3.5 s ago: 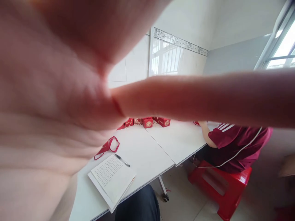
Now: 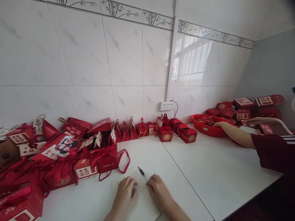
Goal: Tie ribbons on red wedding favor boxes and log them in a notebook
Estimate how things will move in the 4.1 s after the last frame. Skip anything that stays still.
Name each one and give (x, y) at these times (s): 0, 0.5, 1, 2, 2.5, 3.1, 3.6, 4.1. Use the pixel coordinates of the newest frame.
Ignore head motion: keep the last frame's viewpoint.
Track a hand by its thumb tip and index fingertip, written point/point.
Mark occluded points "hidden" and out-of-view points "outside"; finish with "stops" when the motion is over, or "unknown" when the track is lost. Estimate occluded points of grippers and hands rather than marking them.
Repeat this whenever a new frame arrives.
red favor box with wedding couple picture and gold loop: (165, 120) (158, 121) (159, 114) (148, 183) (148, 180) (149, 182) (159, 209) (177, 185)
right hand: (151, 188)/(144, 189) (165, 121)/(166, 121) (165, 113)/(166, 114) (157, 165)/(153, 165) (155, 166)/(151, 166) (156, 166)/(153, 166) (169, 165)/(163, 160) (203, 168)/(203, 164)

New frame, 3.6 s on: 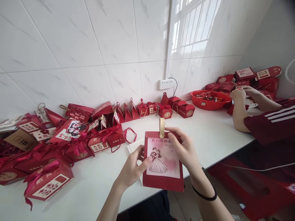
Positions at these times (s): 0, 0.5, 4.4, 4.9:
red favor box with wedding couple picture and gold loop: (163, 160) (176, 144) hidden hidden
left hand: (151, 157)/(152, 145) (171, 165)/(161, 146) unknown
right hand: (169, 133)/(164, 130) (198, 132)/(198, 130) unknown

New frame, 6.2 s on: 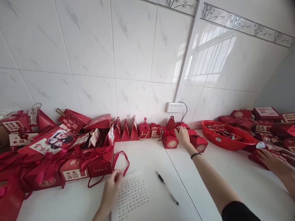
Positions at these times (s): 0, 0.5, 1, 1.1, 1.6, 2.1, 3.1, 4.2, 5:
black and clear pen: (167, 187) (167, 187) (167, 187) (167, 187) (195, 173) outside (154, 197) (153, 204) (153, 206)
plain red favor box with window: (171, 125) (171, 126) (149, 179) (141, 217) outside outside outside outside outside
left hand: (122, 173)/(123, 177) (124, 174)/(125, 179) (133, 207)/(119, 174) (135, 218)/(128, 187) outside outside outside outside outside
right hand: (176, 129)/(177, 128) (176, 123)/(176, 124) (167, 173)/(161, 172) (161, 193)/(155, 194) (193, 170)/(192, 174) outside (145, 190)/(142, 178) (134, 204)/(140, 207) (136, 209)/(144, 217)

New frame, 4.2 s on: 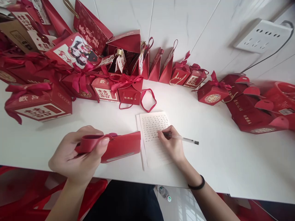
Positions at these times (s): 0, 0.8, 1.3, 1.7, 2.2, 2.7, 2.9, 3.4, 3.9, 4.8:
black and clear pen: (181, 138) (179, 139) (180, 139) (187, 141) (184, 139) (181, 137) stops
plain red favor box with window: (118, 147) (118, 146) (117, 146) (111, 153) (83, 201) (81, 212) (92, 199) hidden hidden outside
left hand: (108, 133)/(104, 133) (108, 134)/(103, 134) (108, 135)/(102, 134) (108, 136)/(100, 136) (100, 143)/(80, 141) (97, 142)/(89, 141) (113, 150)/(100, 146) (61, 203)/(52, 168) unknown
right hand: (159, 131)/(164, 135) (160, 135)/(167, 142) (161, 135)/(168, 141) (174, 125)/(176, 126) (163, 135)/(156, 124) (112, 145)/(110, 144) (113, 152)/(114, 145) outside/(93, 186) unknown

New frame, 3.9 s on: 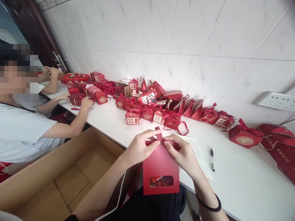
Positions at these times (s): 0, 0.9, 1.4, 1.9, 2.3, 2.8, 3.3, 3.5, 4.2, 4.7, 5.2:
black and clear pen: (212, 159) (212, 159) (212, 159) (213, 157) (215, 157) (212, 142) (212, 150) (211, 151) (212, 150) (224, 149) (211, 150)
plain red favor box with window: (161, 167) (93, 152) (102, 146) (103, 142) (103, 142) hidden hidden hidden hidden hidden hidden
left hand: (157, 141)/(163, 130) (94, 149)/(84, 145) (105, 142)/(92, 136) unknown

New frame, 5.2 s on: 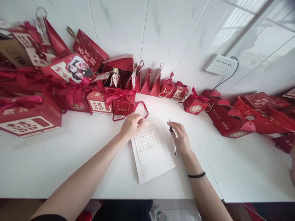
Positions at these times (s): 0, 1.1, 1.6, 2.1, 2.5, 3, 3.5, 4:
black and clear pen: (172, 137) (163, 142) (163, 142) (163, 142) hidden hidden hidden hidden
red favor box with white illustrated card and window: (156, 84) (156, 84) (153, 85) (165, 80) (142, 130) (140, 134) (139, 136) (133, 125)
left hand: (143, 120)/(142, 125) (119, 113)/(120, 110) (135, 127)/(141, 127) (130, 118)/(136, 117) (136, 117)/(135, 112) (143, 116)/(141, 115) (143, 118)/(148, 114) (122, 112)/(122, 110)
right hand: (173, 131)/(166, 125) (155, 97)/(156, 94) (154, 76)/(156, 76) (182, 78)/(180, 83) (161, 117)/(159, 120) (152, 121)/(149, 116) (151, 118)/(148, 118) (160, 119)/(161, 107)

